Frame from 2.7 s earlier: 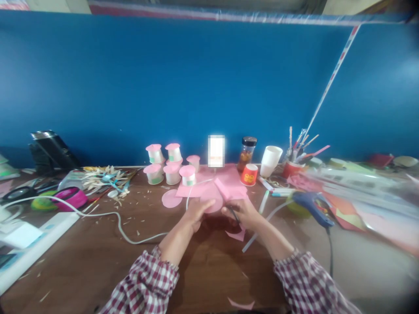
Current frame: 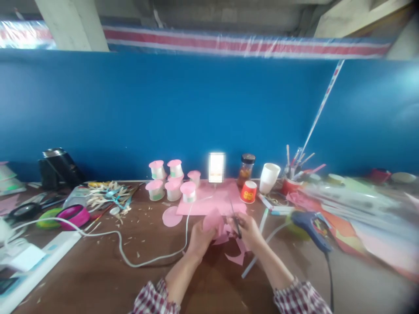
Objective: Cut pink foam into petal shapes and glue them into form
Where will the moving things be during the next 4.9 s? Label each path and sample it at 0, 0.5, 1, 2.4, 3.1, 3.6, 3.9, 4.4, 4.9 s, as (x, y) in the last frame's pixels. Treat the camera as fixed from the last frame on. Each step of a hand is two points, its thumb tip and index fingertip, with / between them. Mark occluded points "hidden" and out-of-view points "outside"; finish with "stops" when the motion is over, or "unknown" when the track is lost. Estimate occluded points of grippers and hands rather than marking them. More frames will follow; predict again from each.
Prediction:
black-handled scissors: (235, 221) (234, 223) (238, 222) (235, 220) (234, 221) (243, 224) (236, 220) (231, 225) (226, 234)
round pink foam piece: (213, 222) (216, 233) hidden (216, 238) (216, 227) (218, 223) (217, 223) (213, 223) (207, 220)
left hand: (217, 228)/(217, 221) (219, 232)/(219, 234) unknown
right hand: (227, 220)/(227, 222) (228, 223)/(226, 219) (229, 225)/(228, 220) (232, 219)/(228, 218) (227, 225)/(225, 219) (233, 223)/(233, 220) (225, 220)/(228, 216) (221, 223)/(224, 218) (219, 235)/(216, 233)

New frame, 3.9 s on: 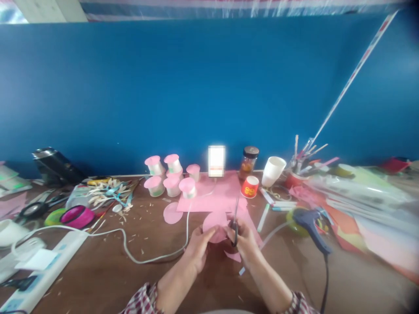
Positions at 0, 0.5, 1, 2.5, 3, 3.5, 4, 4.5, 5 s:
black-handled scissors: (235, 224) (230, 228) (224, 238) (227, 239) stops
round pink foam piece: (215, 227) (212, 226) (206, 223) (211, 222) stops
left hand: (221, 225)/(220, 222) (220, 224)/(218, 223) (211, 214)/(208, 217) (219, 218)/(217, 219) stops
right hand: (223, 226)/(227, 218) (220, 227)/(223, 218) (217, 241)/(214, 236) (218, 242)/(217, 239) (218, 243)/(217, 241) (218, 243)/(218, 243) (220, 243)/(220, 244) (221, 241)/(221, 246) (221, 241)/(223, 249)

